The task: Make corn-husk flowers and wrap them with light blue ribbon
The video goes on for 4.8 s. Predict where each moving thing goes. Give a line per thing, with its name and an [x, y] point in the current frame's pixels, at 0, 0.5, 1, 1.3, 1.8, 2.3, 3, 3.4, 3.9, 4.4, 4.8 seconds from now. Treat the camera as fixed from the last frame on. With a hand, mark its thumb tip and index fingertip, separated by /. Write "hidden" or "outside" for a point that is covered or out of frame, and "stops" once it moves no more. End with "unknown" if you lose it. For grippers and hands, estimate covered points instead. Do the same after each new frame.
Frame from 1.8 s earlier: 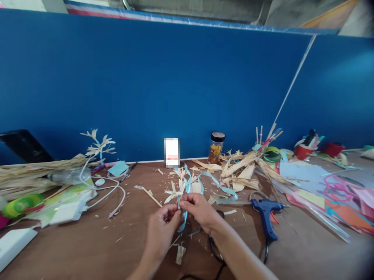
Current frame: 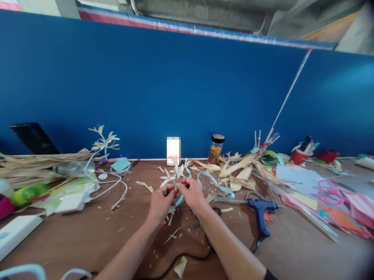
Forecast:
left hand: [179, 189]/[179, 187] [180, 190]/[180, 188] [177, 189]/[177, 188] [178, 189]/[177, 187] [178, 189]/[177, 188] [178, 190]/[178, 190] [178, 190]/[178, 190] [177, 190]/[178, 192] stops

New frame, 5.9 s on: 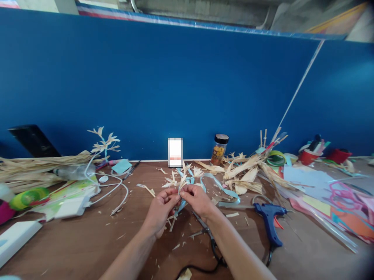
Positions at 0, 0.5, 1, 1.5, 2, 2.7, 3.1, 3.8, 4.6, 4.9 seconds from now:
corn-husk flower branch on a wire stem: [177, 187] [177, 188] [178, 189] [178, 190] [176, 190] [177, 189] [175, 189] [170, 185] [173, 187] [168, 185]
single small corn-husk flower: [182, 182] [181, 181] [182, 180] [182, 179] [183, 179] [183, 178] [186, 180] [195, 194] [195, 200] [199, 197]
long light blue ribbon: [182, 205] [182, 205] [183, 205] [183, 203] [183, 204] [184, 203] [183, 205] [186, 200] [187, 207] [188, 211]
left hand: [180, 196]/[177, 192] [181, 196]/[179, 192] [180, 197]/[180, 194] [179, 196]/[177, 191] [175, 194]/[174, 192] [181, 196]/[178, 200] [178, 196]/[173, 196] [175, 193]/[171, 190] [177, 196]/[174, 193] [177, 195]/[174, 195]
right hand: [181, 193]/[181, 195] [181, 193]/[181, 193] [182, 190]/[182, 191] [184, 186]/[185, 189] [182, 187]/[184, 191] [182, 187]/[184, 190] [183, 187]/[185, 191] [193, 205]/[196, 208] [191, 217]/[195, 218] [198, 209]/[200, 212]

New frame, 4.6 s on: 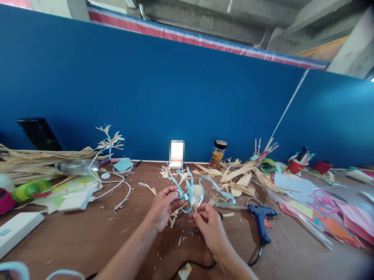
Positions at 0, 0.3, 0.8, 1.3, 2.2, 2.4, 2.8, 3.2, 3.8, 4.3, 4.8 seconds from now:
corn-husk flower branch on a wire stem: [177, 185] [173, 183] [180, 185] [177, 184] [161, 175] [149, 175] [167, 182] [175, 193] [178, 193] [180, 191] [182, 193]
single small corn-husk flower: [197, 198] [201, 195] [193, 195] [195, 205] [194, 251] [192, 267] [206, 197] [208, 202] [208, 205] [204, 208] [207, 206]
long light blue ribbon: [190, 204] [190, 208] [185, 205] [191, 192] [194, 210] [186, 215] [186, 207] [183, 212] [185, 217] [185, 218] [182, 224]
left hand: [181, 193]/[178, 191] [181, 192]/[178, 192] [183, 198]/[183, 191] [180, 192]/[179, 193] [167, 183]/[166, 181] [159, 181]/[157, 180] [177, 189]/[176, 186] [189, 202]/[190, 203] [192, 204]/[189, 207] [192, 202]/[190, 206] [194, 206]/[189, 210]
right hand: [193, 212]/[196, 215] [200, 205]/[202, 209] [190, 206]/[190, 202] [197, 214]/[195, 216] [207, 259]/[200, 261] outside [206, 212]/[204, 214] [211, 210]/[212, 213] [205, 213]/[206, 213] [205, 215]/[206, 213] [201, 214]/[203, 214]

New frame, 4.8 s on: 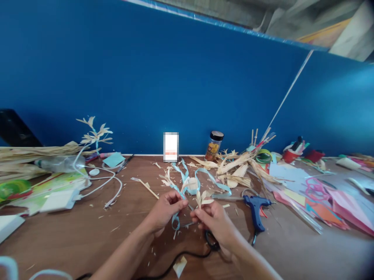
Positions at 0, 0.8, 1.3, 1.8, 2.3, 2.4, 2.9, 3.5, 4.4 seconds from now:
corn-husk flower branch on a wire stem: [175, 187] [180, 186] [184, 189] [186, 190] [186, 189] [185, 189] [186, 191] [186, 192] [181, 192]
single small corn-husk flower: [202, 200] [204, 199] [202, 197] [204, 197] [203, 195] [203, 195] [199, 197] [201, 197] [191, 200]
long light blue ribbon: [176, 220] [175, 221] [179, 221] [182, 220] [183, 219] [183, 219] [181, 221] [183, 223] [179, 227]
left hand: [188, 201]/[184, 205] [188, 200]/[186, 203] [190, 204]/[190, 207] [190, 204]/[189, 205] [189, 200]/[186, 205] [189, 199]/[186, 205] [188, 201]/[186, 206] [189, 202]/[189, 201] [181, 196]/[183, 197]
right hand: [196, 209]/[198, 208] [196, 207]/[201, 207] [195, 205]/[196, 207] [193, 205]/[199, 203] [190, 202]/[196, 200] [190, 202]/[195, 199] [190, 204]/[191, 201] [192, 207]/[194, 204] [181, 213]/[184, 210]

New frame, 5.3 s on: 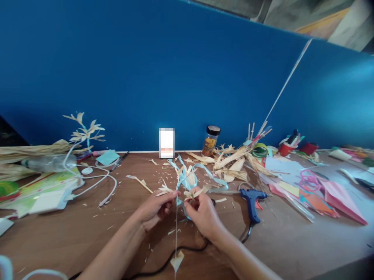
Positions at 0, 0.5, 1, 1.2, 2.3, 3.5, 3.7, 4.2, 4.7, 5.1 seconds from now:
single small corn-husk flower: [193, 194] [191, 189] [191, 186] [191, 186] [190, 183] [188, 185] [188, 183] [187, 180] [186, 181] [188, 183]
long light blue ribbon: [186, 212] [189, 221] [188, 221] [189, 220] [189, 220] [189, 219] [189, 218] [187, 215] [189, 216] [189, 218]
left hand: [178, 193]/[178, 195] [182, 195]/[182, 197] [182, 195]/[182, 197] [184, 199]/[184, 199] [184, 200]/[183, 198] [187, 202]/[187, 197] [186, 201]/[186, 194] [183, 198]/[182, 189] [184, 199]/[183, 191] [182, 196]/[182, 192]
right hand: [185, 203]/[188, 201] [186, 197]/[183, 200] [186, 193]/[186, 195] [186, 194]/[186, 194] [186, 194]/[189, 191] [186, 193]/[190, 188] [186, 191]/[190, 187] [186, 194]/[180, 193] [186, 194]/[182, 194] [186, 194]/[184, 195]

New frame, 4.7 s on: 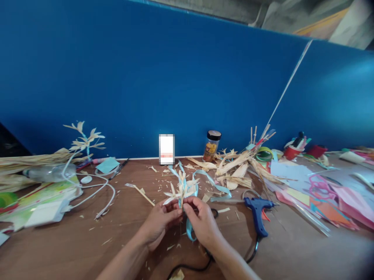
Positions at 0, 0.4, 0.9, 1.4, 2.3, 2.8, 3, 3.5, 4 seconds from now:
corn-husk flower branch on a wire stem: [180, 196] [181, 195] [178, 193] [170, 187] [152, 180] [160, 180] [169, 175] [176, 179] [173, 181]
single small corn-husk flower: [186, 191] [188, 193] [190, 194] [187, 201] [188, 184] [177, 196] [184, 190] [187, 189] [183, 192]
long light blue ribbon: [189, 230] [189, 232] [183, 228] [182, 231] [170, 222] [169, 225] [174, 218] [174, 219] [171, 219]
left hand: [184, 211]/[183, 201] [181, 208]/[182, 202] [179, 202]/[179, 200] [171, 196]/[171, 192] [158, 192]/[159, 187] [165, 192]/[165, 186] [173, 198]/[171, 188] [174, 198]/[174, 195] [173, 198]/[175, 193]
right hand: [186, 205]/[182, 205] [186, 205]/[184, 206] [189, 205]/[188, 209] [187, 213]/[181, 213] [189, 196]/[189, 201] [177, 205]/[180, 204] [183, 199]/[186, 200] [186, 200]/[189, 202] [183, 204]/[184, 207]

